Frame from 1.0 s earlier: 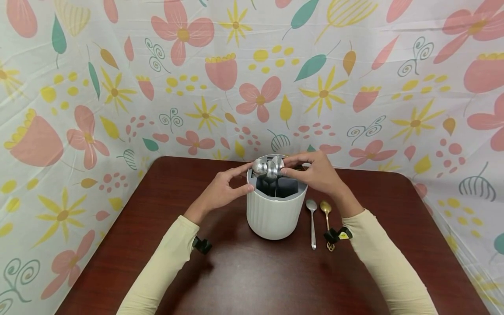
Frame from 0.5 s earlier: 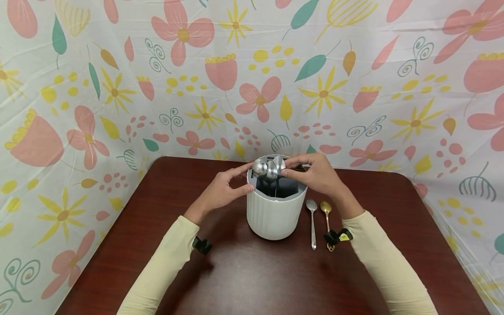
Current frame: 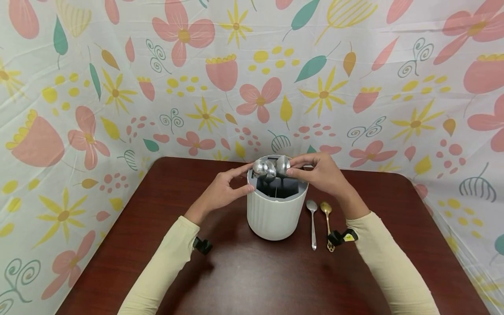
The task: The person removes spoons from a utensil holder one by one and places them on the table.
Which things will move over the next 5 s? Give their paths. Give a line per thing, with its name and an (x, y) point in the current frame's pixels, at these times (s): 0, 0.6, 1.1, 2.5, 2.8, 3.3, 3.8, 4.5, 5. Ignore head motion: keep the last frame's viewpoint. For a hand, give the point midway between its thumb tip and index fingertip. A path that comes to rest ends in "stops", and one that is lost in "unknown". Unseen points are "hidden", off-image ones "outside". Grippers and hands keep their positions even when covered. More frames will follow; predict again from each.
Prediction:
all-silver spoon with flared handle: (283, 167) (287, 167) (289, 167) (309, 146) (323, 150) (339, 160) (345, 171) (352, 189) (353, 200)
right hand: (296, 170) (301, 168) (304, 164) (332, 131) (347, 131) (360, 143) (364, 156) (369, 172) (369, 183)

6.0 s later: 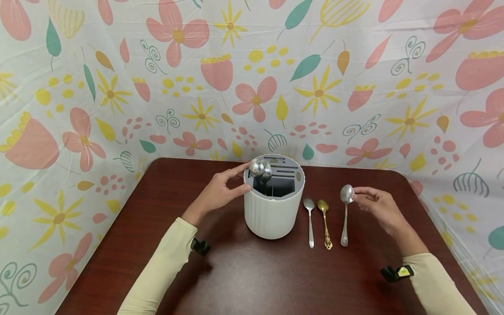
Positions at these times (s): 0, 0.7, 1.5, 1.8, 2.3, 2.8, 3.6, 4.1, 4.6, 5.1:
all-silver spoon with flared handle: (346, 213) (345, 216) (343, 218) (342, 218) stops
right hand: (360, 194) (357, 195) (352, 197) (351, 199) (350, 200) (350, 201) (359, 199) (357, 177) (338, 155) (305, 151)

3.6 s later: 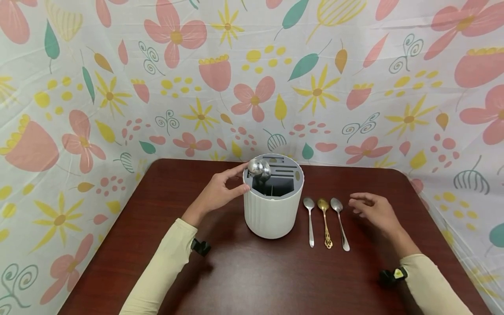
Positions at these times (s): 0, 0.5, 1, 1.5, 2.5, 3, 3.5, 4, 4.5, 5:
right hand: (359, 198) (356, 176) (337, 154) (303, 150) (278, 161) (275, 166) (275, 169) (279, 169) (282, 165) (285, 161)

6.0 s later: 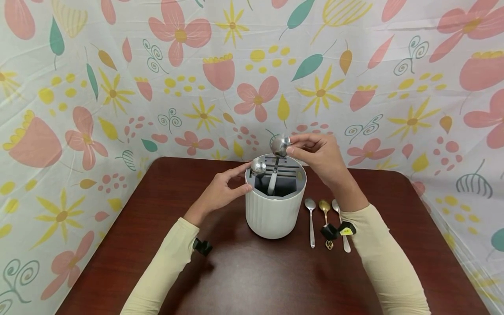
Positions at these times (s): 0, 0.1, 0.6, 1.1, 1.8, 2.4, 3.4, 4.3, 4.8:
white-handled spoon: (276, 162) (277, 160) (281, 146) (300, 137) (334, 144) (350, 163) (366, 193) (368, 215) (363, 216)
right hand: (295, 147) (297, 145) (301, 128) (321, 114) (355, 117) (367, 139) (384, 172) (382, 192) (377, 192)

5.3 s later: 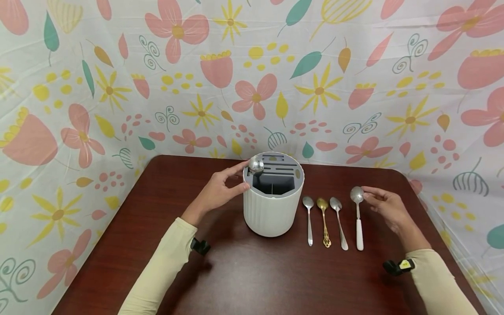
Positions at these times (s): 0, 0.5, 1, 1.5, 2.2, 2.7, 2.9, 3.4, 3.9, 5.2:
right hand: (369, 191) (365, 193) (363, 195) (362, 196) (365, 198) (371, 198) (371, 193) (362, 164) (328, 152) (273, 165)

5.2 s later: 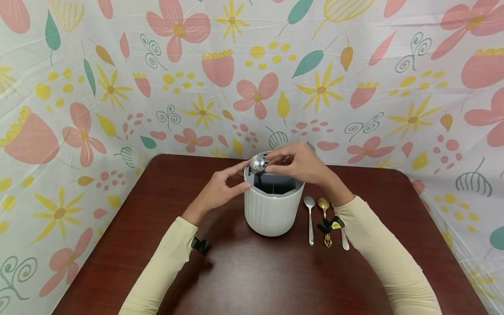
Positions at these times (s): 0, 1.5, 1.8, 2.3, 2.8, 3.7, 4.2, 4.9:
silver spoon with slim straight handle: (257, 165) (258, 165) (259, 165) (261, 164) (263, 162) (273, 138) (295, 127) (344, 140)
right hand: (274, 165) (270, 169) (272, 170) (274, 167) (277, 161) (291, 125) (311, 110) (360, 121)

